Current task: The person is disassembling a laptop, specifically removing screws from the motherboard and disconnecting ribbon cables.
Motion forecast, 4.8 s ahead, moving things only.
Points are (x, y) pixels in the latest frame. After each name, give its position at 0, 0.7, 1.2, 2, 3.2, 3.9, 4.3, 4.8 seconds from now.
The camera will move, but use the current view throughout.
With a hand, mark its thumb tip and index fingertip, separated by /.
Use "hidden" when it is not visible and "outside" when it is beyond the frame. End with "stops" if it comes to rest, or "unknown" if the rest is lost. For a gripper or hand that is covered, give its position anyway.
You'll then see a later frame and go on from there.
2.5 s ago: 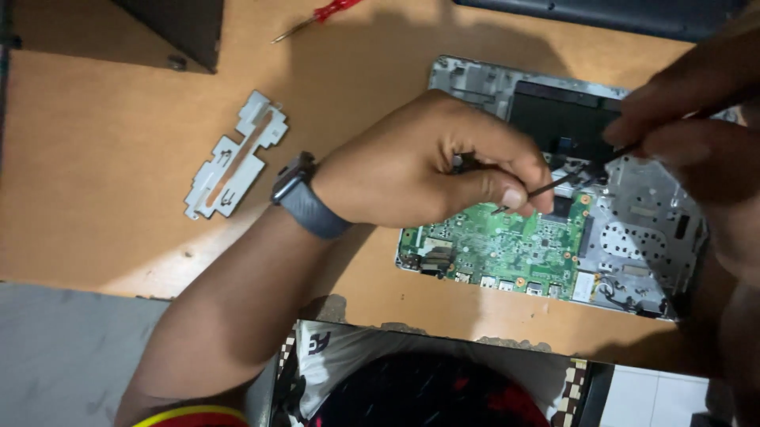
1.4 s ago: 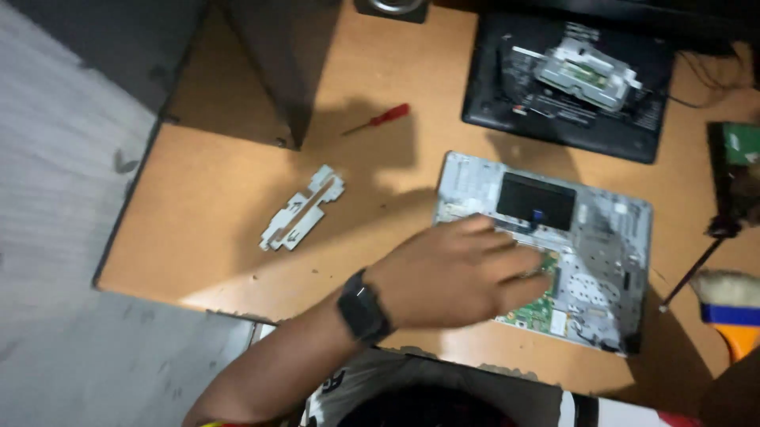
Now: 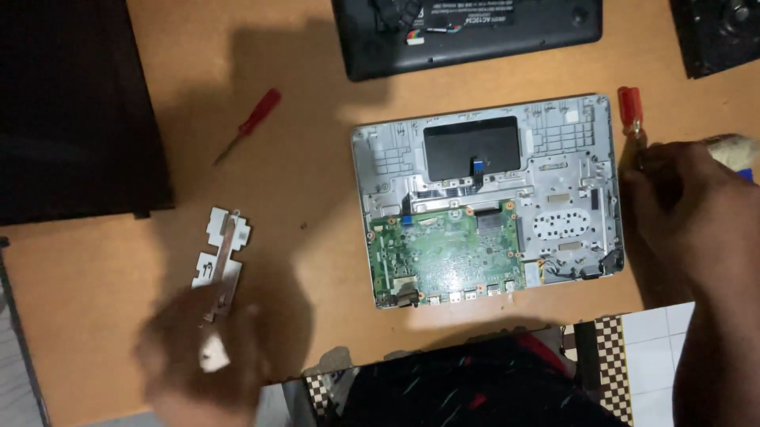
long red-handled screwdriver: (640, 164) (643, 176) (643, 176) (643, 176) (643, 176) (643, 176) (649, 180) (722, 179)
left hand: (245, 302)/(221, 284) (375, 322)/(357, 288) (387, 309)/(374, 270) (390, 307)/(381, 274) (390, 308)/(375, 264) (389, 308)/(375, 270) (387, 305)/(374, 269) (383, 305)/(374, 269)
right hand: (633, 175)/(648, 156) (632, 184)/(645, 168) (647, 220)/(655, 195) (525, 252)/(528, 217) (538, 237)/(523, 213) (750, 217)/(756, 196) (657, 249)/(675, 251) (672, 276)/(683, 279)

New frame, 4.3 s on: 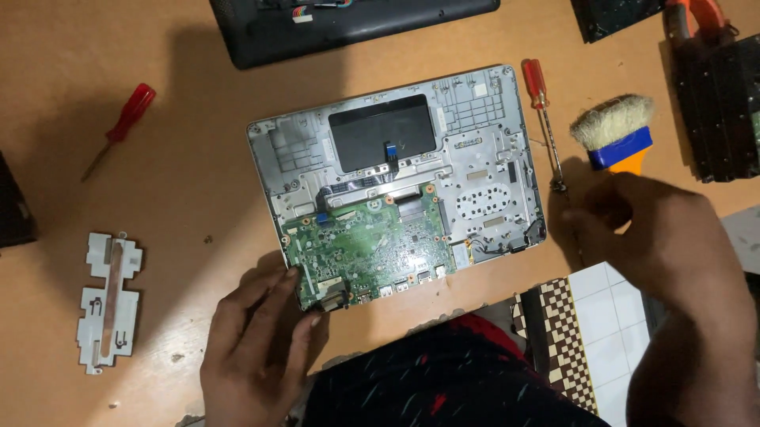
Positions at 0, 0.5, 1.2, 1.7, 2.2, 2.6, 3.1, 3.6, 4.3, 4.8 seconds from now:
long red-handled screwdriver: (552, 149) (610, 143) (636, 230) (647, 298) (667, 335) (562, 363) (619, 325) (657, 323) (681, 297) (678, 251)
right hand: (574, 215)/(591, 215) (588, 240)/(598, 241) (516, 258)/(514, 253) (492, 273)/(510, 264) (518, 275)/(505, 278) (477, 303)/(489, 276) (490, 283)/(501, 276) (494, 277)/(502, 271) (497, 274)/(488, 251) (518, 260)/(509, 249)

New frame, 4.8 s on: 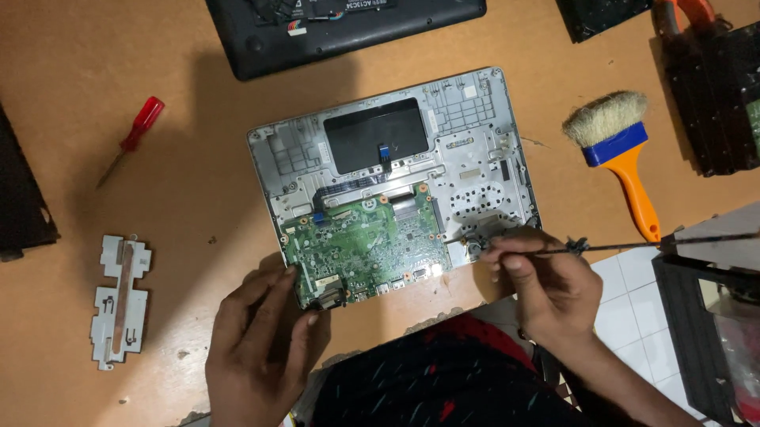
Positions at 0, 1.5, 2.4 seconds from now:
long red-handled screwdriver: (659, 243) (567, 129) (567, 129)
right hand: (509, 259)/(500, 248) (464, 279)/(467, 232) (463, 273)/(461, 245)

